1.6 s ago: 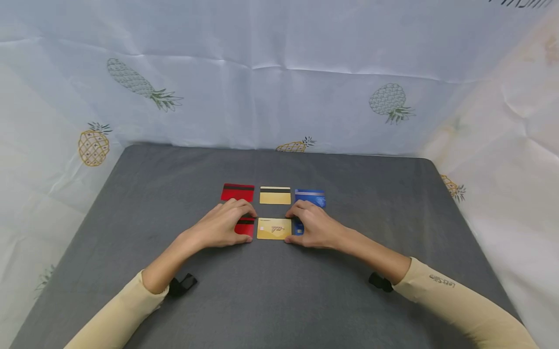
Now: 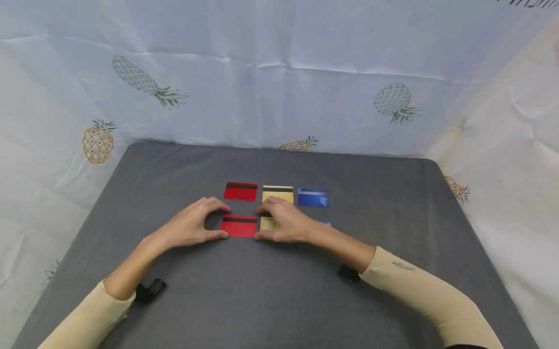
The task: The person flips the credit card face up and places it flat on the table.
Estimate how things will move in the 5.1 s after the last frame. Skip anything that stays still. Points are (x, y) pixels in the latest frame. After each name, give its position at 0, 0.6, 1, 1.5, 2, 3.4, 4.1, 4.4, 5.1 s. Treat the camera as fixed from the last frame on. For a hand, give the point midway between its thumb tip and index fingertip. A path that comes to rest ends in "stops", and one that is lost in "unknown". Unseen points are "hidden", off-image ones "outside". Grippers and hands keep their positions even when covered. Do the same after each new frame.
red card with white and red circle-patterned face: (239, 227) (239, 227) (240, 227) (237, 227) (236, 224) (237, 218) (234, 216) stops
right hand: (254, 227) (247, 231) (247, 231) (245, 228) (246, 226) (244, 221) (242, 220) stops

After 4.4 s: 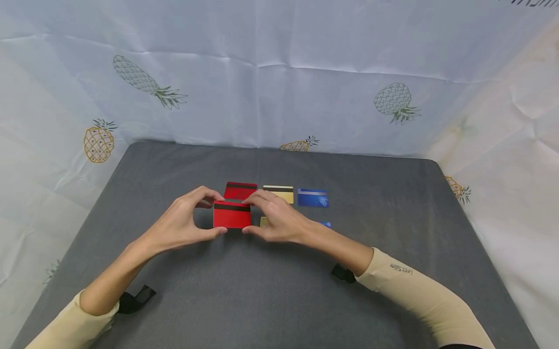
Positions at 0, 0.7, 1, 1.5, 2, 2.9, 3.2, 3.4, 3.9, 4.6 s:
right hand: (241, 219) (239, 221) (237, 221) (239, 211) (238, 203) (229, 211) stops

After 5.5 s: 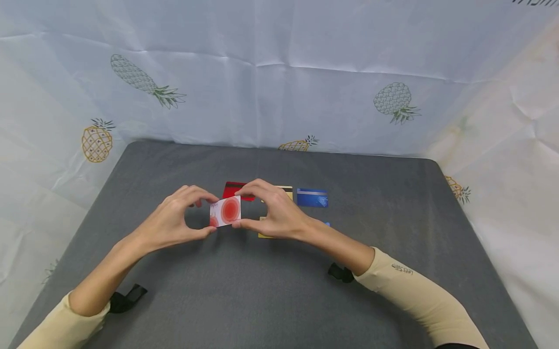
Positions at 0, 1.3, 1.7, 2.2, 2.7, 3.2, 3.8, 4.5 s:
red card with white and red circle-patterned face: (225, 211) (225, 215) (227, 216) (228, 217) (229, 218) (231, 219) (233, 222) (240, 223)
left hand: (211, 218) (209, 218) (212, 221) (213, 222) (215, 221) (214, 222) (214, 222) (225, 207)
right hand: (234, 212) (237, 217) (238, 220) (238, 220) (239, 220) (241, 220) (243, 225) (253, 217)

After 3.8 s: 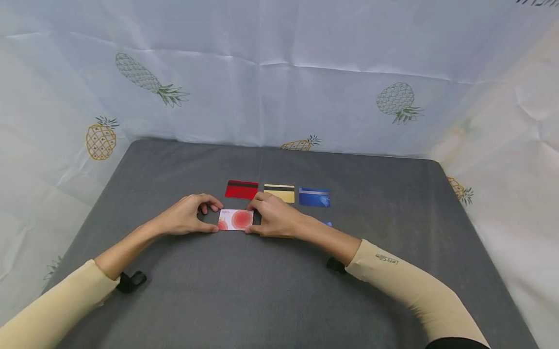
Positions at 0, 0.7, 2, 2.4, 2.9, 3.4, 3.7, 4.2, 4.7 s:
left hand: (216, 221) (228, 206) (288, 184) (296, 187) (303, 193) (304, 197) (304, 197) (305, 196) (307, 190)
right hand: (245, 223) (255, 216) (313, 193) (322, 194) (327, 195) (326, 201) (326, 200) (328, 197) (328, 193)

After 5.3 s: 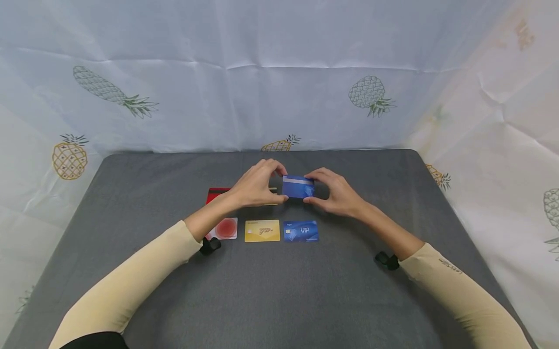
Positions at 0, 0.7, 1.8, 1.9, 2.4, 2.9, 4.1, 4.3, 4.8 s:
left hand: (286, 187) (287, 184) (292, 183) stops
right hand: (305, 191) (304, 188) (302, 189) (304, 187) (306, 179) (303, 176) stops

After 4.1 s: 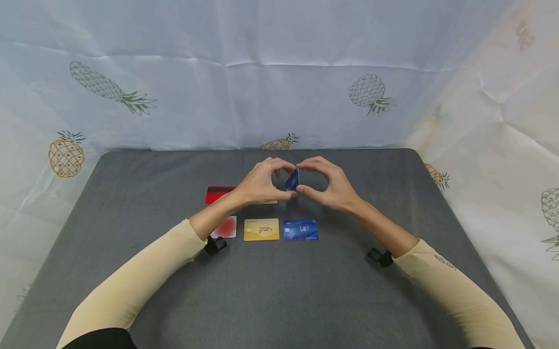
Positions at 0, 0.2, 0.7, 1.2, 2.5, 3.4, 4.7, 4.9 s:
blue VIP card: (293, 180) (294, 180) (293, 180) (291, 180) (292, 180) (295, 186) (297, 191) (298, 192)
left hand: (296, 183) (296, 183) (293, 185) (289, 184) (284, 186) (288, 189) (288, 193) (288, 194)
right hand: (298, 178) (299, 178) (298, 176) (299, 175) (301, 178) (304, 187) (305, 192) (306, 193)

